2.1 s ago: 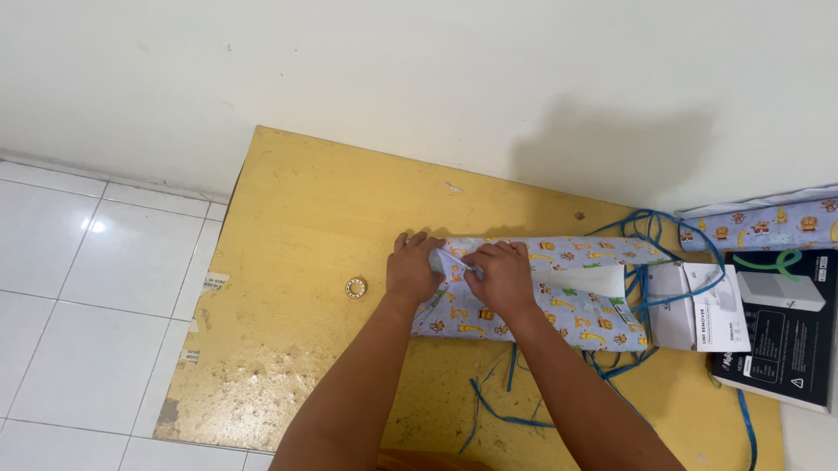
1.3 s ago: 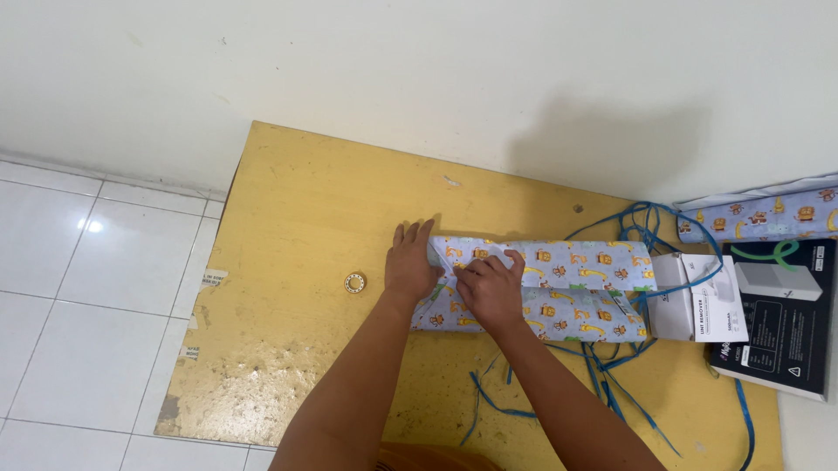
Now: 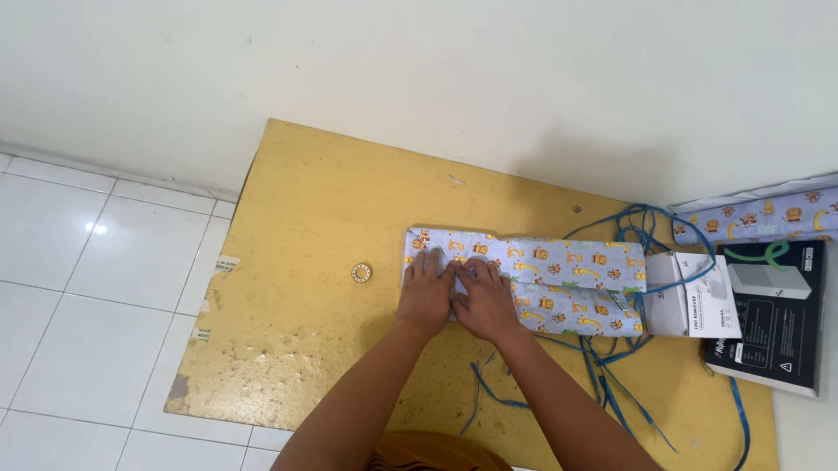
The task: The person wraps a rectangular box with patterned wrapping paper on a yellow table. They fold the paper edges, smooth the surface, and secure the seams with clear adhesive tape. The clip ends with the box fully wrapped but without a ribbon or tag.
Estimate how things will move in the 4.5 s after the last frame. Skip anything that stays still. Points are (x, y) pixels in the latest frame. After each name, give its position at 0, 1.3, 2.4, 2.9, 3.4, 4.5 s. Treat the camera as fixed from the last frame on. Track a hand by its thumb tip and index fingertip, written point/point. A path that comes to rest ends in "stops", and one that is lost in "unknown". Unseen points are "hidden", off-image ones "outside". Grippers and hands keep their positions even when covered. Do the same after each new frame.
right hand: (455, 302)/(455, 267) (452, 309)/(467, 305) (464, 315)/(472, 310) (461, 297)/(467, 260) stops

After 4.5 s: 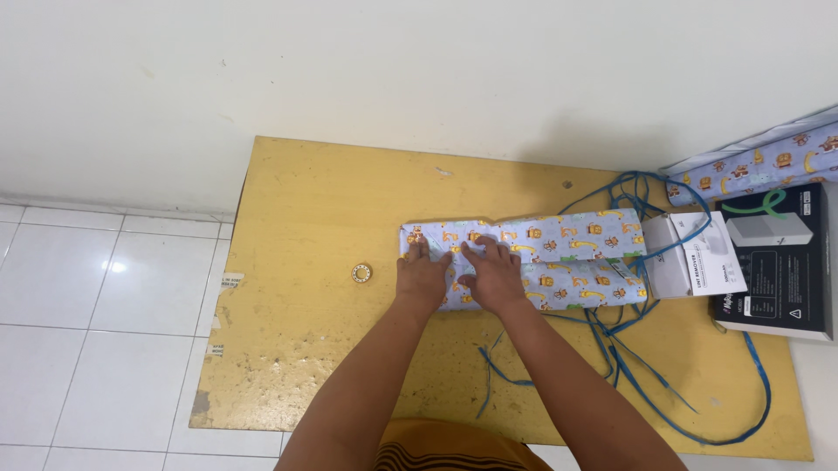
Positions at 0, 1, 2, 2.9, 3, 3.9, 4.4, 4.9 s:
left hand: (437, 275)/(449, 254) (442, 323)/(448, 255) (436, 298)/(447, 254) (438, 305)/(448, 253) stops
right hand: (461, 282)/(463, 248) (547, 248)/(555, 244) (453, 316)/(463, 260) (451, 312)/(465, 261) (451, 312)/(465, 261) (451, 311)/(465, 262) (458, 282)/(466, 254) (527, 230)/(529, 232)

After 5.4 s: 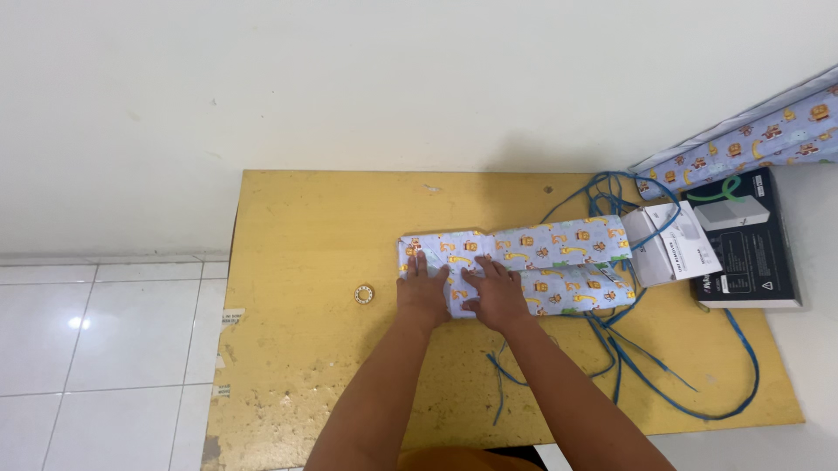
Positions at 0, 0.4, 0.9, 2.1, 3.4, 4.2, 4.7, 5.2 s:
box in lilac animal-print wrapping paper: (515, 270) (515, 270) (519, 267) (517, 266) (501, 266) (502, 265) (503, 267) (496, 267)
left hand: (447, 319)/(446, 266) (448, 320)/(446, 267) (447, 318)/(443, 264) (450, 318)/(445, 261) (430, 316)/(429, 258) (431, 311)/(430, 256) (430, 299)/(433, 255) (428, 304)/(431, 257)
right hand: (464, 309)/(462, 272) (465, 310)/(462, 275) (468, 307)/(462, 272) (525, 292)/(510, 221) (618, 243)/(608, 221) (656, 221)/(646, 223) (464, 226)/(460, 215) (475, 237)/(475, 226)

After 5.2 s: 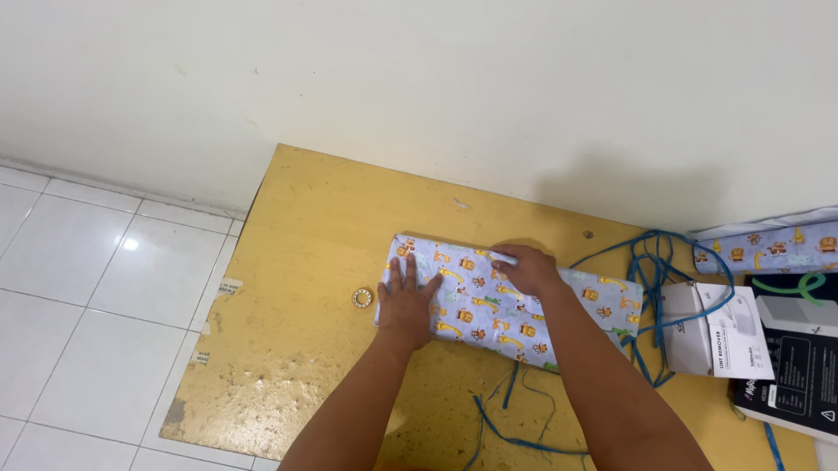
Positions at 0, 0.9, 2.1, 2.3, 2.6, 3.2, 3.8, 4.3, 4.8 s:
box in lilac animal-print wrapping paper: (507, 304) (513, 288) (526, 286) stops
left hand: (422, 323)/(439, 274) (435, 315)/(447, 265) (439, 316)/(440, 265) (426, 282)/(413, 257) (437, 267)/(434, 242) (461, 299)/(460, 263) (454, 303)/(459, 271) (376, 305)/(348, 288) (373, 302)/(356, 283)
right hand: (493, 264)/(497, 252) (602, 267)/(620, 251) (462, 305)/(467, 271) stops

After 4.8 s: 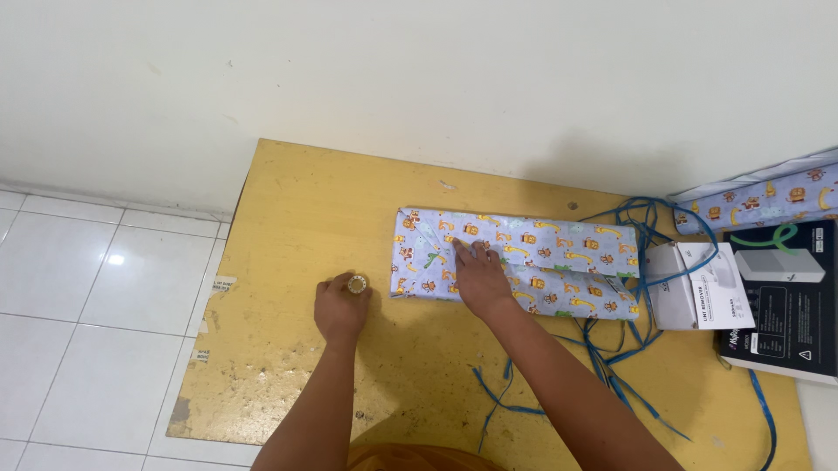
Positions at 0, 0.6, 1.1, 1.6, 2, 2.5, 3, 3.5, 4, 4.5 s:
small roll of clear tape: (356, 284) (438, 236) (451, 246) (452, 247) (452, 244) (456, 243) (456, 245) (454, 245) (427, 249) (420, 252)
left hand: (370, 291)/(351, 275) (444, 245)/(437, 223) (455, 255)/(453, 233) (457, 254)/(452, 232) (458, 248)/(450, 239) (459, 243)/(447, 233) (460, 249)/(452, 251) (447, 245)/(449, 242) (430, 234)/(433, 231) (421, 239)/(423, 237)
right hand: (459, 284)/(462, 253) (456, 287)/(458, 258) (463, 271)/(461, 250) (459, 242)/(461, 238) (462, 239)/(464, 240) (470, 236)/(474, 235) (473, 235)/(476, 234) (459, 251)/(468, 225) (453, 271)/(456, 251) (454, 271)/(455, 256)

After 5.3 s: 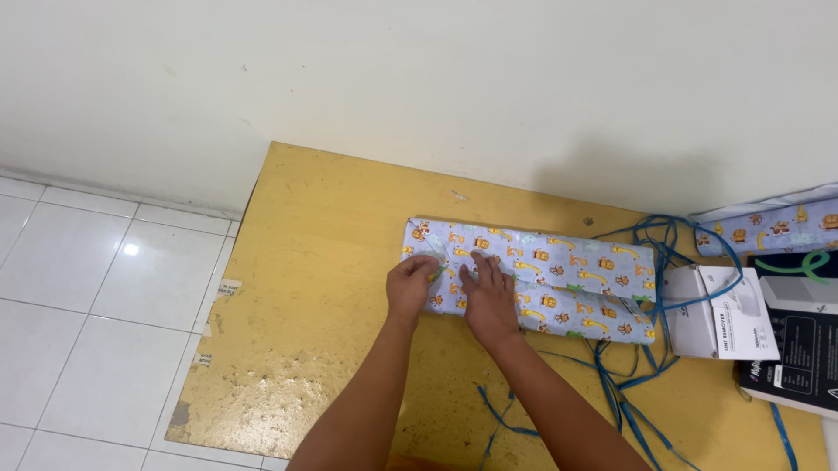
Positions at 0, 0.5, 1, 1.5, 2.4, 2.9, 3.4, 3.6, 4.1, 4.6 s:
small roll of clear tape: (432, 273) (446, 275) (454, 276) hidden hidden hidden hidden hidden hidden hidden
left hand: (434, 263)/(435, 262) (448, 260)/(453, 261) (456, 266)/(453, 270) (458, 263)/(456, 267) (457, 265)/(452, 275) (457, 265)/(453, 276) (455, 265)/(453, 275) (458, 265)/(452, 277) (463, 263)/(457, 281) (462, 263)/(457, 292)
right hand: (468, 292)/(462, 270) (468, 289)/(472, 256) (469, 290)/(477, 252) (472, 290)/(474, 255) (471, 287)/(470, 259) (472, 288)/(468, 257) (471, 288)/(469, 260) stops

